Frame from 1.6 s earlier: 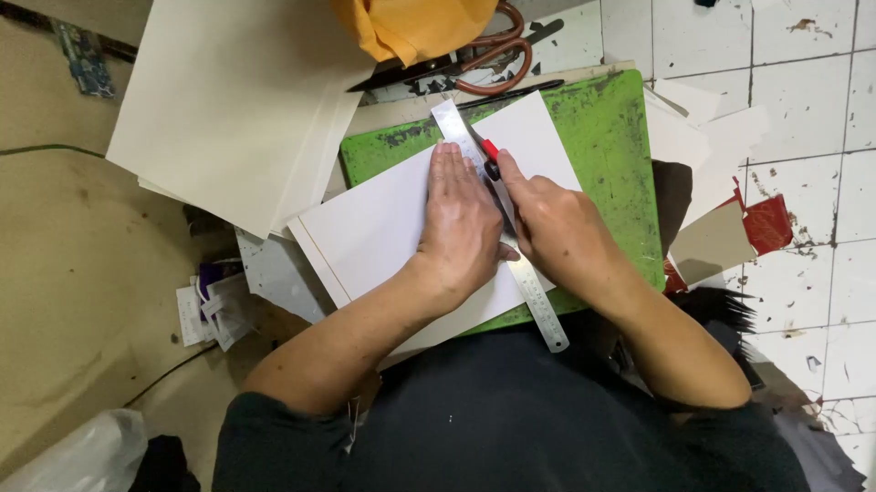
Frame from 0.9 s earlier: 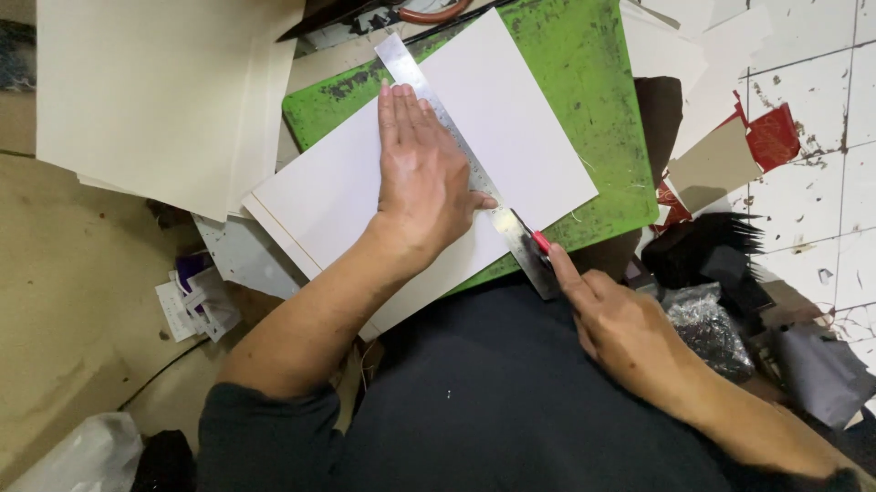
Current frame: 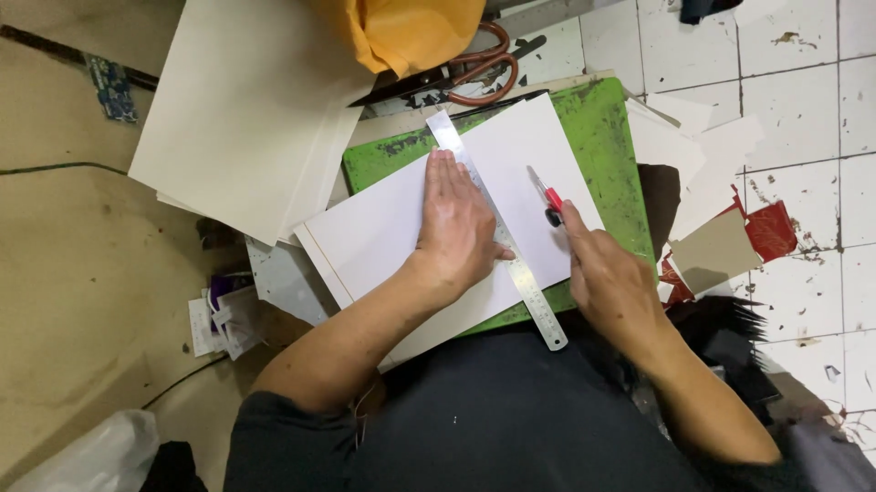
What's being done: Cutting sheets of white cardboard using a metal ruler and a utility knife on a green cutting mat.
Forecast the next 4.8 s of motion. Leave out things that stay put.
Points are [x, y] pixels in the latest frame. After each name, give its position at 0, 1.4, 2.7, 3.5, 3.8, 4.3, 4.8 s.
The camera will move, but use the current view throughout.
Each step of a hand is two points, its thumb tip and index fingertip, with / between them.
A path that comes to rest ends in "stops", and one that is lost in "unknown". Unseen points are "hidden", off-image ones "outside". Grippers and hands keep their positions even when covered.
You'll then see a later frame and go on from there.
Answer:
red utility knife: [554, 201] [555, 301] [479, 159] [562, 320] [577, 308] [485, 159] [497, 196]
right hand: [575, 253]/[560, 207] [593, 369]/[567, 308] [508, 210]/[489, 160] [604, 390]/[577, 330] [626, 382]/[592, 313] [500, 219]/[495, 156] [520, 251]/[502, 196]

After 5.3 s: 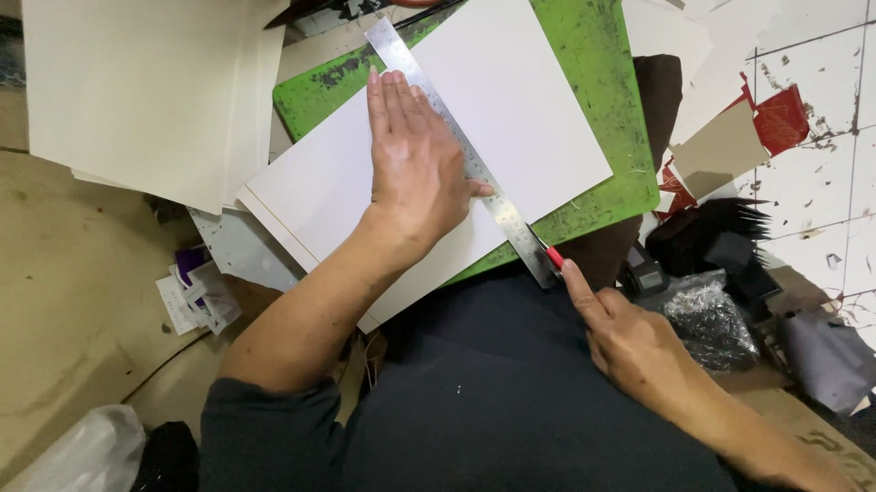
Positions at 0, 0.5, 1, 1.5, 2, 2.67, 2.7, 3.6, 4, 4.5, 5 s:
red utility knife: [554, 257] [488, 119] [432, 77] [526, 213] [567, 243] [429, 72] [431, 74] [555, 258] [520, 161] [427, 78] [519, 204]
right hand: [600, 324]/[571, 267] [536, 195]/[502, 116] [474, 139]/[445, 76] [570, 282]/[537, 219] [619, 317]/[584, 249] [473, 136]/[440, 72] [472, 136]/[440, 73] [599, 325]/[569, 269] [556, 236]/[536, 164] [466, 149]/[433, 79] [564, 271]/[531, 206]

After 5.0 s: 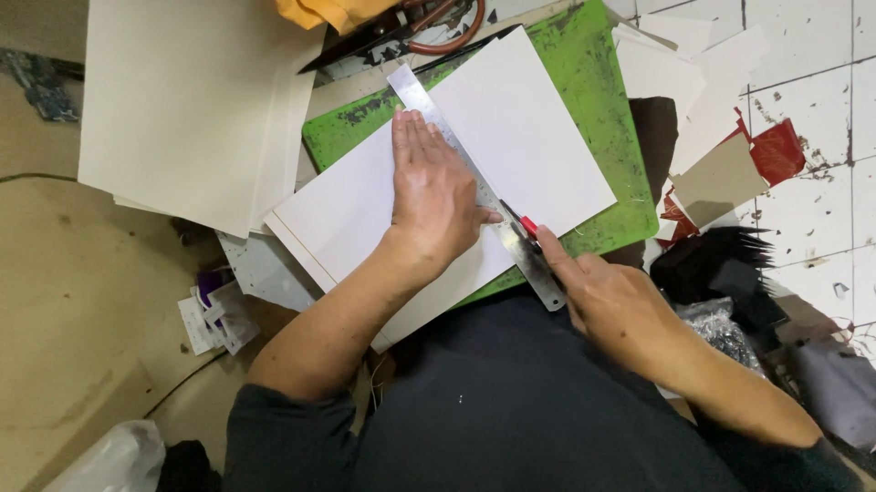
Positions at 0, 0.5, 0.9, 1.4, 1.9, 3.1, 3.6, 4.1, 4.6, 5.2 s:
red utility knife: [530, 227] [451, 110] [476, 154] [575, 91] [579, 85] [527, 290] stops
metal ruler: [478, 187] [480, 196] [482, 196] [484, 198] [488, 198] [468, 176] [463, 172] stops
narrow white cardboard pieces: [524, 134] [524, 134] [524, 134] [524, 150] [525, 156] [560, 119] stops
left hand: [498, 217]/[435, 135] [493, 217]/[434, 131] [494, 219]/[435, 133] [502, 218]/[435, 139] [505, 217]/[437, 137] [459, 164]/[406, 105] [460, 164]/[413, 112] [464, 166]/[421, 109] stops
right hand: [573, 290]/[540, 229] [482, 162]/[460, 111] [506, 214]/[481, 154] [560, 131]/[582, 120] [561, 135]/[573, 115] [540, 303]/[532, 265] [538, 302]/[531, 262] [542, 296]/[533, 260] [540, 303]/[539, 257] [538, 304]/[537, 260]

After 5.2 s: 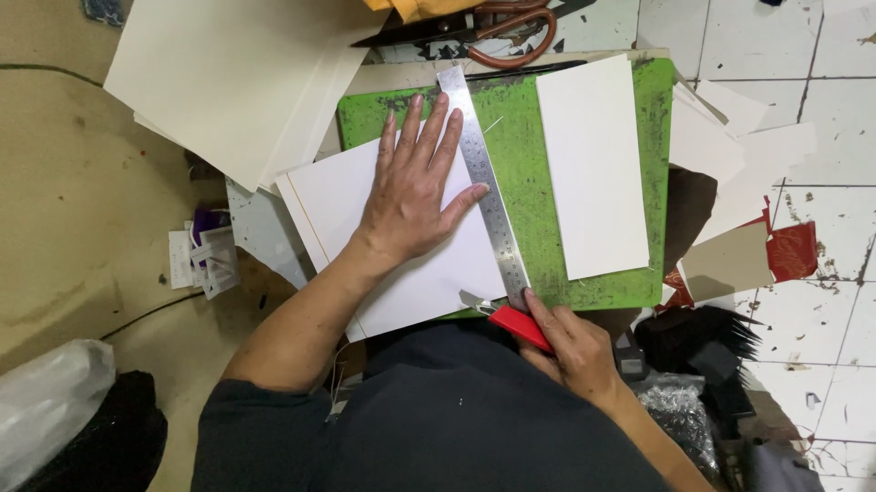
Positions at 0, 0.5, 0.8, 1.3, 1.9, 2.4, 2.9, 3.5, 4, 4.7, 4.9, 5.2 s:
red utility knife: [515, 323] [512, 324] [516, 322] [520, 322] [520, 321] [516, 320] [565, 244] [496, 131] [492, 132] [517, 209] [525, 165] [492, 126]
metal ruler: [486, 189] [486, 189] [487, 188] [489, 189] [487, 189] [487, 191] [490, 209] stops
left hand: [486, 187]/[457, 111] [489, 189]/[460, 112] [489, 189]/[459, 111] [490, 190]/[460, 112] [489, 190]/[459, 111] [488, 191]/[459, 111] [497, 198]/[460, 121] [490, 196]/[458, 118] [492, 200]/[459, 121] [496, 200]/[459, 124] [494, 204]/[458, 125] [489, 197]/[457, 123]
right hand: [518, 340]/[530, 298] [517, 342]/[528, 297] [517, 341]/[535, 294] [524, 340]/[535, 287] [527, 337]/[534, 286] [525, 342]/[534, 285] [575, 284]/[578, 237] [511, 178]/[506, 122] [518, 191]/[505, 131] [545, 267]/[529, 208] [549, 226]/[533, 158] [515, 190]/[502, 128]

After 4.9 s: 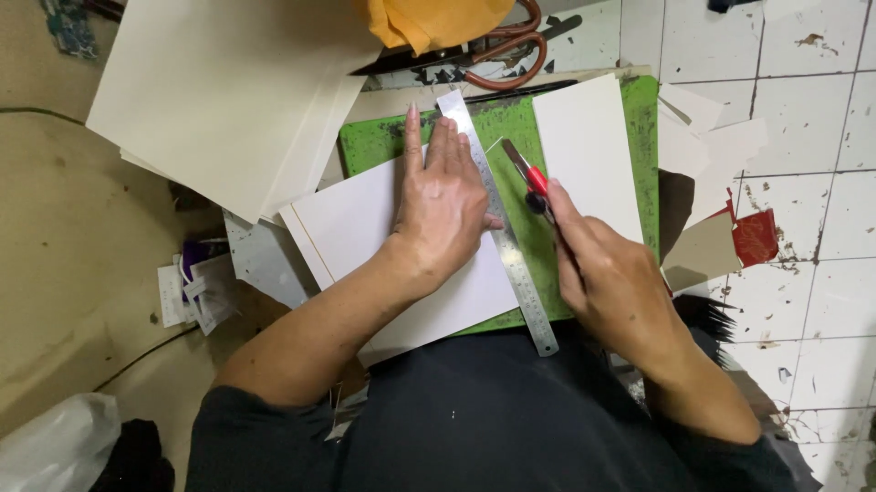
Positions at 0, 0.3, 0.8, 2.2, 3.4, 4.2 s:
red utility knife: [539, 186] [501, 149] [506, 174] [516, 198] [508, 161] [499, 160]
right hand: [566, 242]/[547, 179] [527, 208]/[510, 150] [535, 234]/[514, 176] [545, 252]/[528, 198] [540, 217]/[521, 161] [527, 217]/[509, 161]

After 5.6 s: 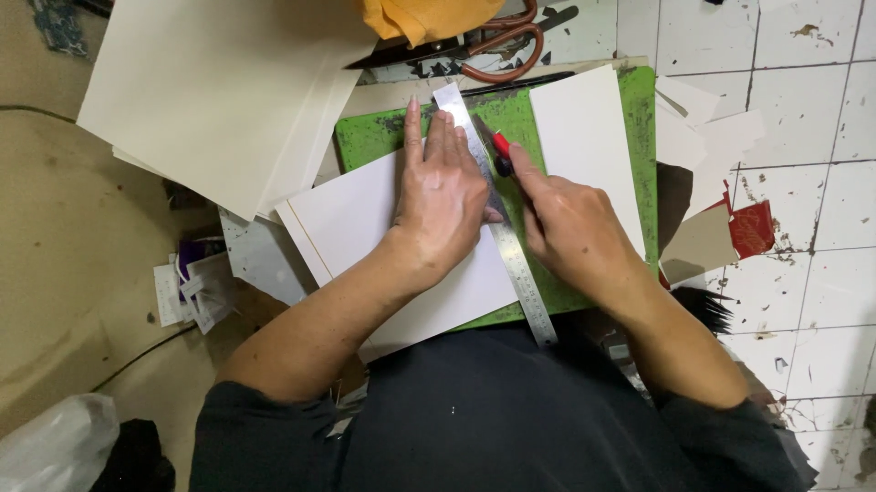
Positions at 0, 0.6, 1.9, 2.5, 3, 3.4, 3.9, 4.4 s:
red utility knife: [501, 148] [497, 148] [498, 156] [519, 156] [497, 148] [497, 149] [503, 168] [510, 150]
left hand: [496, 199]/[463, 133] [500, 216]/[462, 142] [495, 197]/[465, 138] [506, 211]/[460, 137] [504, 214]/[461, 140] [500, 207]/[463, 137] [502, 219]/[463, 133] [502, 214]/[461, 144]
right hand: [535, 198]/[517, 144] [525, 204]/[507, 148] [525, 216]/[509, 157] [548, 217]/[533, 154] [524, 202]/[508, 146] [526, 204]/[510, 145] [530, 229]/[513, 168] [538, 211]/[523, 151]

